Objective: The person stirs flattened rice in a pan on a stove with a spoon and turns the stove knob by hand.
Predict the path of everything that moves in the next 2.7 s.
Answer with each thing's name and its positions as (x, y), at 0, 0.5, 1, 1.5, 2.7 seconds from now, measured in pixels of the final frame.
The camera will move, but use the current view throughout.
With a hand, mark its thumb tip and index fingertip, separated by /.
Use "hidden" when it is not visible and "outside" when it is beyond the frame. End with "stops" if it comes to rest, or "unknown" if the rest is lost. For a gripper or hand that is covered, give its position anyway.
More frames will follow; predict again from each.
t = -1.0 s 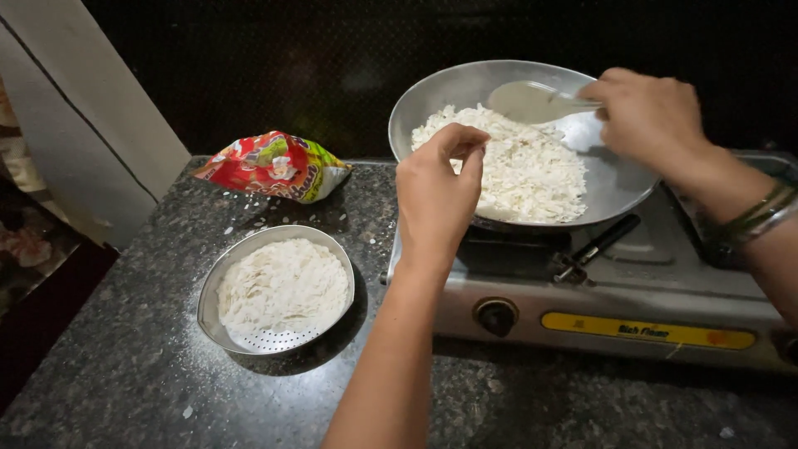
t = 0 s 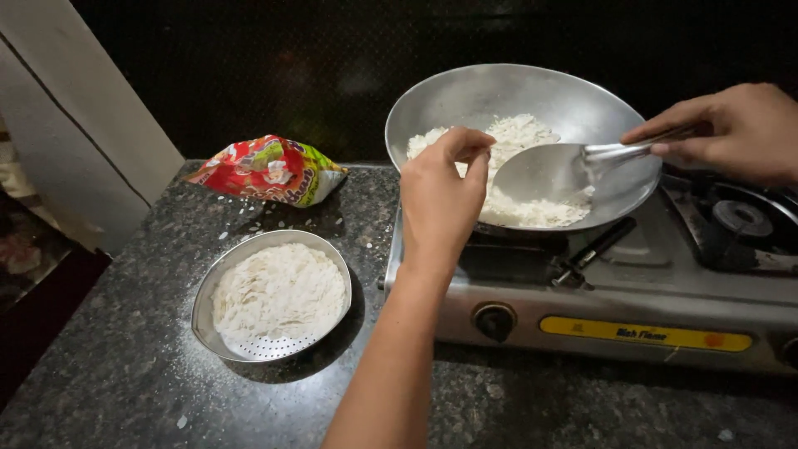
metal serving spoon: (579, 160) (574, 137) (578, 171) (571, 186) (527, 177)
left hand: (482, 151)/(485, 138) (505, 162)/(506, 148) (564, 177)/(568, 163) (559, 185)/(563, 167) (609, 170)/(592, 177)
right hand: (658, 155)/(642, 145) (630, 153)/(639, 130) (578, 177)/(581, 158) (574, 194)/(576, 172) (569, 219)/(568, 193)

